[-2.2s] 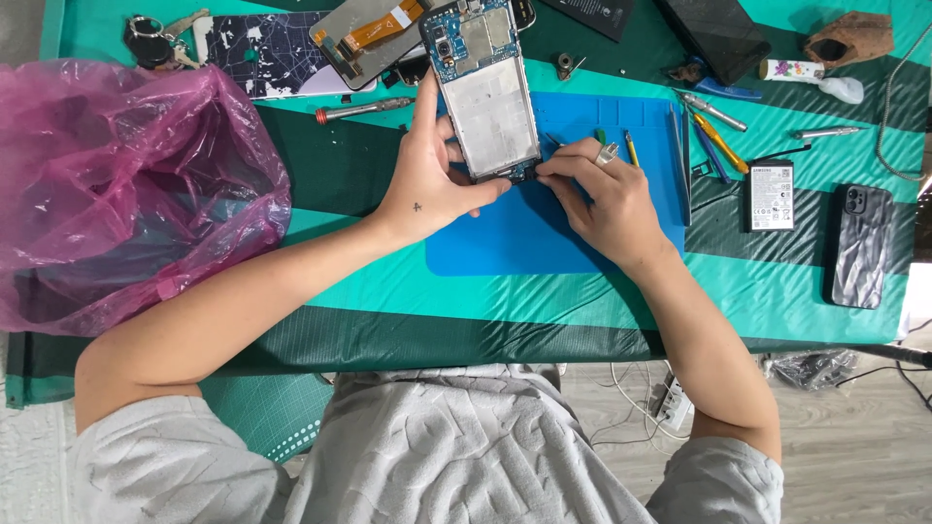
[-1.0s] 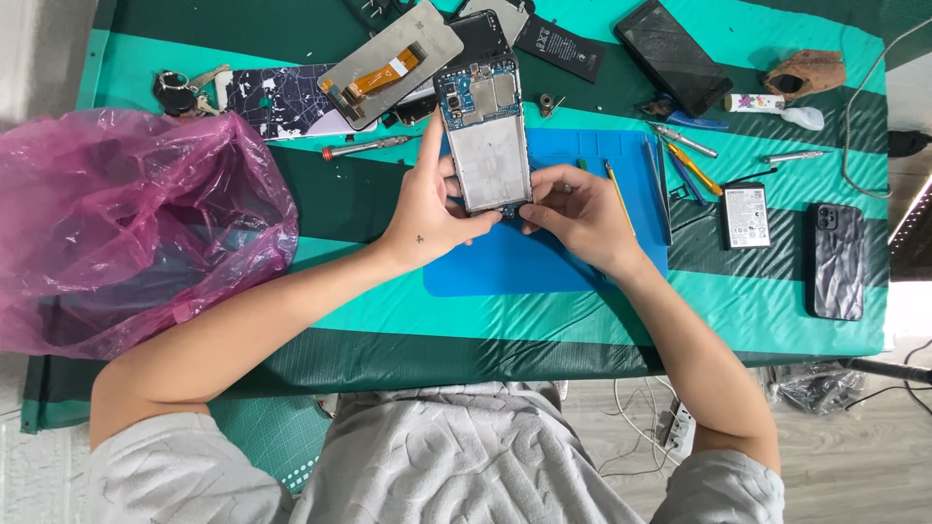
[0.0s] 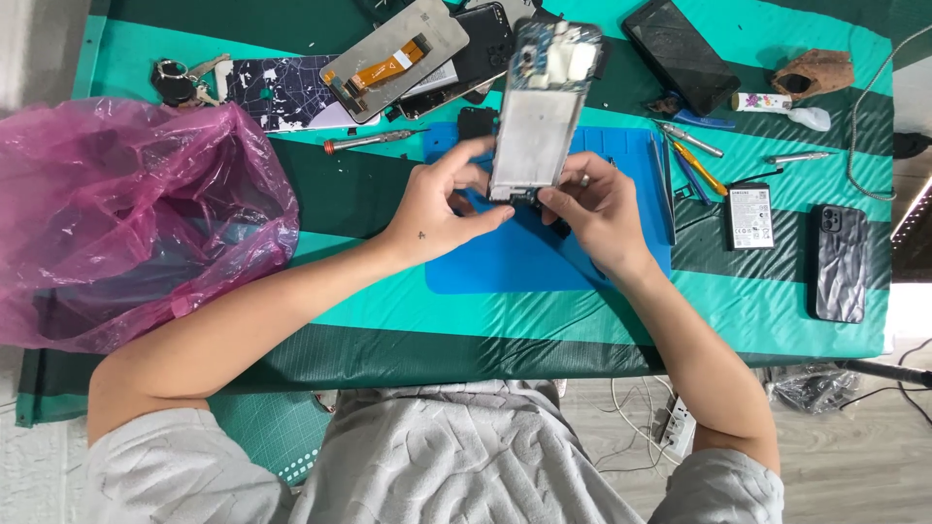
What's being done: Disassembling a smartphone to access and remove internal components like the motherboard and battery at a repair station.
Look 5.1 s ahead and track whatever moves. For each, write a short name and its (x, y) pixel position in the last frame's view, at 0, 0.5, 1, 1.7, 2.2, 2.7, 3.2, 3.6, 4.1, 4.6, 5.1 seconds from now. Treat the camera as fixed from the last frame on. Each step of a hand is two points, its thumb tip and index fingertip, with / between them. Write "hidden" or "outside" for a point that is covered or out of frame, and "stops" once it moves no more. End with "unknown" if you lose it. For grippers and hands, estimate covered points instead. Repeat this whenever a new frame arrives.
phone midframe with blue motherboard: (542, 112) (533, 106) (524, 103) (509, 113) (532, 120) (505, 90) (486, 79) (508, 93) (521, 103) (530, 119) (512, 107)
small black oblong speaker cover: (555, 220) (555, 220) (555, 220) (555, 220) (555, 220) (555, 220) (551, 202) (576, 203) (580, 204) (586, 188) (597, 167)
left hand: (511, 217)/(502, 138) (498, 194)/(496, 182) (500, 191)/(496, 178) (512, 199)/(501, 186) (504, 204)/(497, 194) (501, 185)/(493, 132) (496, 172)/(479, 115) (504, 189)/(492, 127) (507, 197)/(502, 138) (516, 225)/(511, 159) (513, 212)/(497, 151)
right hand: (542, 191)/(547, 179) (526, 199)/(536, 181) (539, 201)/(531, 159) (534, 201)/(533, 169) (531, 202)/(540, 183) (536, 207)/(546, 162) (573, 208)/(552, 173) (595, 201)/(573, 161) (592, 214)/(576, 154) (591, 199)/(589, 149) (605, 186)/(614, 149)

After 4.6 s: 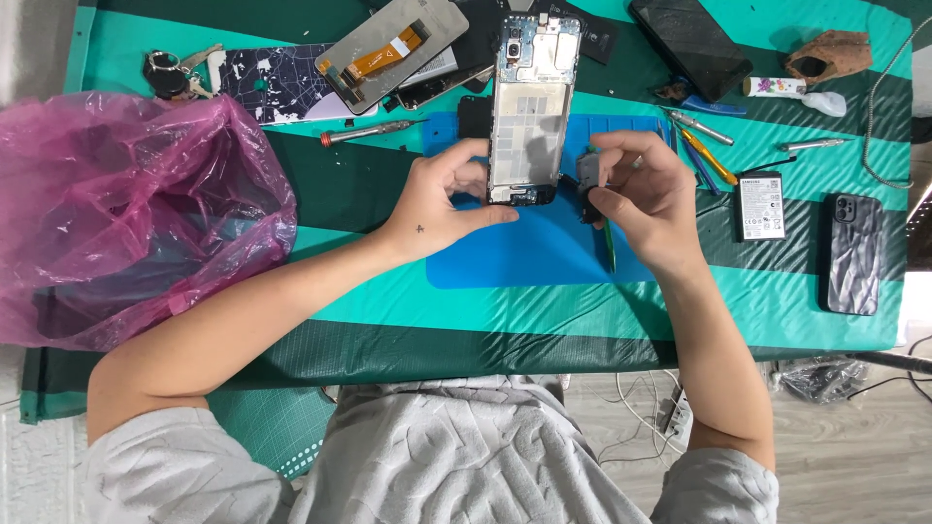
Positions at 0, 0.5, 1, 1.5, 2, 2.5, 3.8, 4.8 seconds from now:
phone midframe with blue motherboard: (532, 109) (512, 96) (511, 103) (554, 133) (721, 102) (616, 119) (615, 116) (658, 90)
display panel with orange flex cable: (390, 48) (390, 48) (390, 48) (390, 48) (390, 48) (390, 48) (413, 38) (507, 113)
small black oblong speaker cover: (590, 182) (601, 160) (532, 226) stops
left hand: (517, 219)/(512, 151) (514, 205)/(498, 143) (518, 219)/(496, 165) (526, 233)/(518, 174) (544, 192)/(546, 172) (507, 167)/(518, 158) (410, 92)/(378, 7) (497, 167)/(479, 103)
right hand: (595, 191)/(593, 139) (610, 177)/(619, 139) (576, 212)/(556, 205) (597, 170)/(575, 153) (734, 136)/(730, 133) (636, 145)/(634, 142) (634, 143)/(633, 131) (675, 139)/(685, 114)

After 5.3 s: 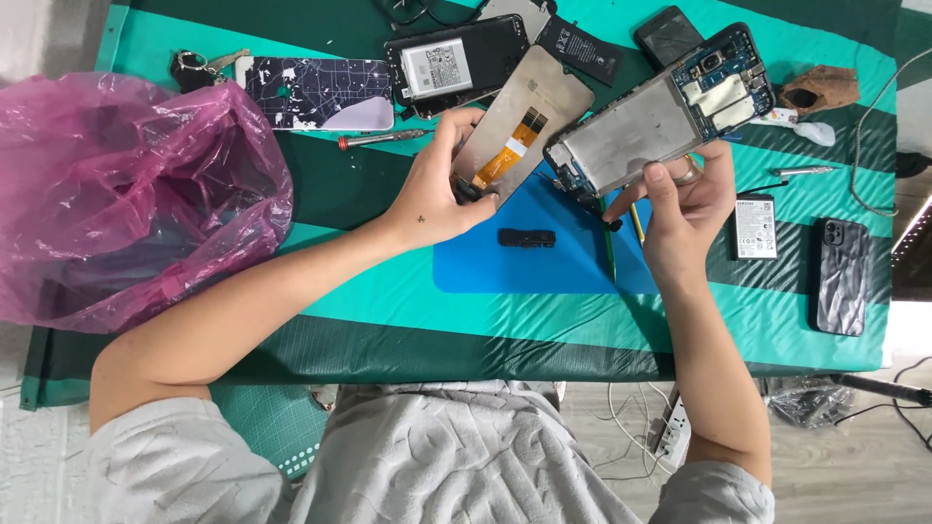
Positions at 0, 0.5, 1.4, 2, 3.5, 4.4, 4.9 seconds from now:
phone midframe with blue motherboard: (660, 114) (671, 107) (633, 124) (610, 140) (605, 134) (598, 140) (607, 138)
display panel with orange flex cable: (521, 128) (519, 149) (526, 138) (520, 149) (513, 147) stops
left hand: (502, 202)/(494, 123) (498, 199)/(505, 132) (504, 190)/(507, 181) (501, 185)/(504, 192) (502, 181)/(507, 189) stops
right hand: (655, 168)/(675, 147) (671, 163)/(687, 137) (645, 170)/(653, 146) (622, 185)/(633, 159) (619, 178)/(626, 150) (615, 182)/(625, 154) (613, 188)/(630, 162)

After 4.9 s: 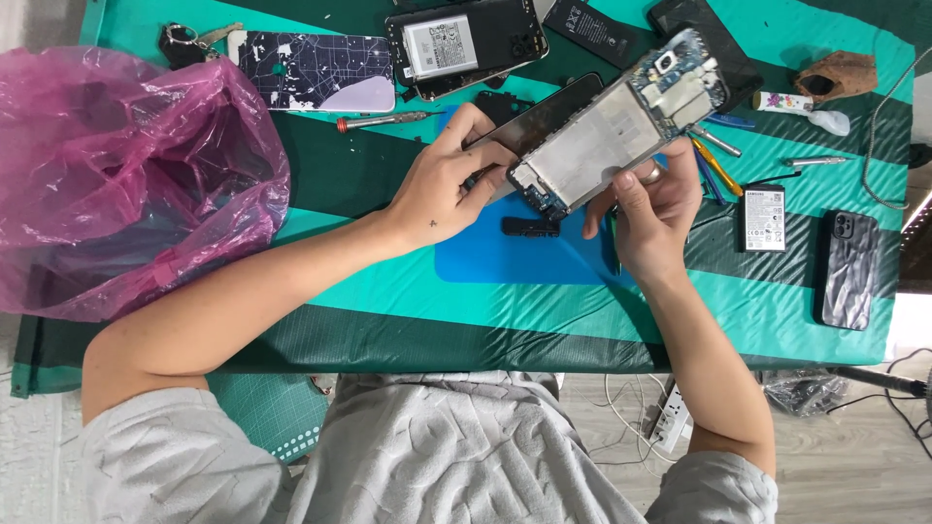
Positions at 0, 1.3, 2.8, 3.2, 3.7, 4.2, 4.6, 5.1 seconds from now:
phone midframe with blue motherboard: (619, 124) (616, 123) (602, 127) (607, 128) (706, 99) (710, 98) (700, 98) (679, 104)
display panel with orange flex cable: (530, 131) (528, 137) (520, 141) (523, 137) (532, 111) (502, 150) (522, 172) (519, 169)
left hand: (505, 167)/(511, 170) (507, 168)/(513, 175) (504, 172)/(509, 173) (504, 170)/(507, 169) (499, 150)/(496, 150) (513, 189)/(522, 123) (528, 216)/(522, 140) (525, 218)/(520, 142)
right hand: (624, 176)/(642, 150) (631, 167)/(639, 145) (612, 177)/(625, 151) (619, 177)/(634, 149) (706, 149)/(724, 128) (705, 148)/(719, 141) (701, 148)/(707, 130) (685, 154)/(696, 129)

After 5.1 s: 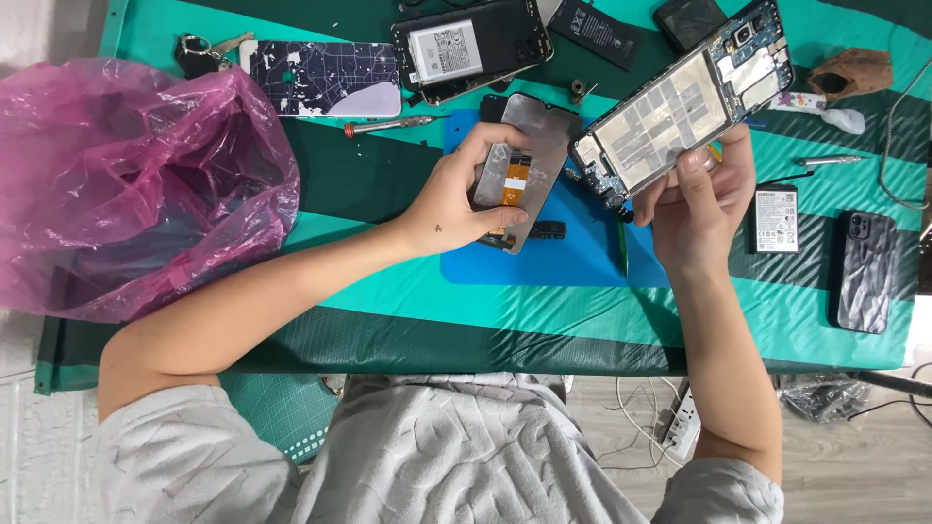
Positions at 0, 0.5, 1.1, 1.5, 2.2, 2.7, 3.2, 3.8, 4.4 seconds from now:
phone midframe with blue motherboard: (683, 105) (678, 107) (672, 107) (628, 129) (585, 144) (585, 142) (588, 141) (582, 141) (569, 148)
display panel with orange flex cable: (523, 172) (523, 173) (525, 170) (522, 162) (508, 164) (506, 165) (506, 165) (500, 193) (495, 201)
left hand: (528, 220)/(523, 145) (531, 218)/(525, 134) (532, 195)/(522, 173) (526, 180)/(531, 178) (532, 199)/(531, 192) (527, 199)/(530, 188) (532, 204)/(533, 191) (539, 221)/(540, 201) (504, 219)/(541, 178)
right hand: (689, 155)/(701, 130) (685, 157)/(698, 131) (680, 156)/(695, 131) (641, 175)/(656, 150) (600, 189)/(610, 160) (602, 185)/(608, 157) (604, 183)/(611, 154) (601, 183)/(607, 154) (588, 182)/(589, 158)

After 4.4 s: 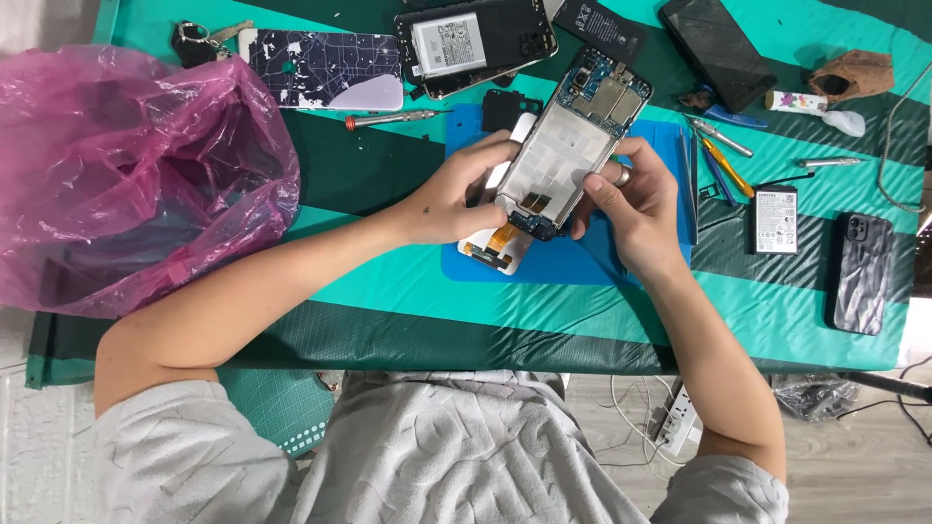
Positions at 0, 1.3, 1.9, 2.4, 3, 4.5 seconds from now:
phone midframe with blue motherboard: (574, 144) (533, 178) (534, 179) (534, 178) (533, 175) (552, 161)
display panel with orange flex cable: (499, 196) (524, 177) (523, 176) (524, 176) (530, 174) (533, 161)
left hand: (508, 216)/(546, 174) (510, 150)/(533, 115) (502, 152)/(527, 118) (501, 152)/(524, 118) (511, 153)/(515, 82) (514, 160)/(543, 134)
right hand: (592, 179)/(595, 155) (557, 208)/(556, 193) (554, 209)/(555, 195) (553, 209)/(554, 196) (552, 205)/(563, 161) (563, 192)/(584, 151)

